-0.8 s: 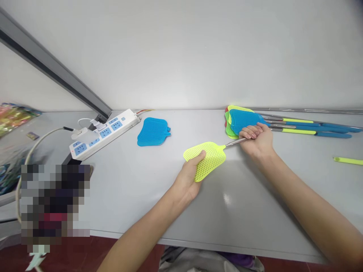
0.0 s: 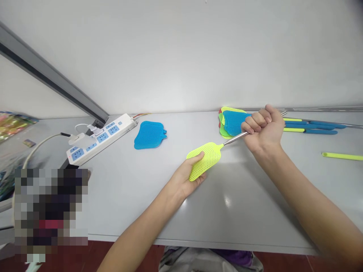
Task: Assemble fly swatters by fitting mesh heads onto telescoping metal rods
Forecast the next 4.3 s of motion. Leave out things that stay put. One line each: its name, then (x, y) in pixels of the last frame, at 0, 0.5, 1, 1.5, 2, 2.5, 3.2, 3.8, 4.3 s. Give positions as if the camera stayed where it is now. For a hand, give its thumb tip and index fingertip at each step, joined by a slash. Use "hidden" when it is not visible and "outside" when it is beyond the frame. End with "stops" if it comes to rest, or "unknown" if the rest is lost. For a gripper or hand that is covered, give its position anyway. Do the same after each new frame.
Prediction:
yellow mesh fly swatter with metal rod: (208, 156) (209, 155) (210, 155) (209, 155) (207, 153) (205, 152) (204, 151) (204, 151) (207, 153)
left hand: (205, 154)/(202, 154) (205, 154)/(203, 154) (206, 153)/(204, 153) (206, 153)/(206, 152) (202, 148)/(204, 147) (201, 148)/(201, 147) (201, 147)/(203, 146) (201, 147)/(203, 146) (201, 149)/(201, 149)
right hand: (267, 106)/(270, 123) (272, 103)/(273, 122) (276, 101)/(277, 121) (276, 101)/(278, 121) (264, 105)/(266, 118) (231, 122)/(233, 128) (227, 126)/(226, 129) (229, 127)/(227, 131) (231, 126)/(229, 130)

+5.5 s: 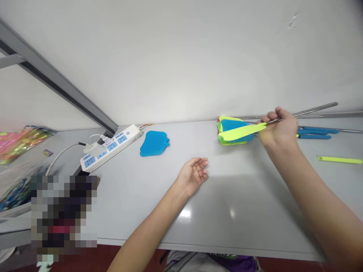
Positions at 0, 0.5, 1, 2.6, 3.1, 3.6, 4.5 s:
yellow mesh fly swatter with metal rod: (245, 131) (274, 116) (246, 125) (235, 136) (236, 135) (237, 133) (239, 133)
right hand: (277, 113)/(281, 110) (323, 116)/(323, 113) (289, 119)/(284, 115) (257, 128)/(285, 118) unknown

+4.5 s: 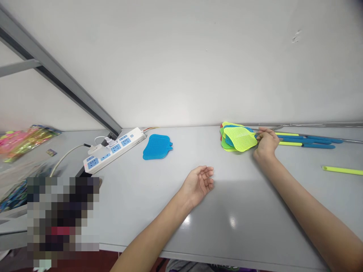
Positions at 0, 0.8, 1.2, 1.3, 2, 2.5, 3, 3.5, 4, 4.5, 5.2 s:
right hand: (260, 137)/(260, 129) (260, 138)/(260, 131) (257, 138)/(256, 131) (257, 138)/(255, 132) (257, 136)/(254, 132) (257, 136)/(254, 132) (256, 136)/(252, 132) stops

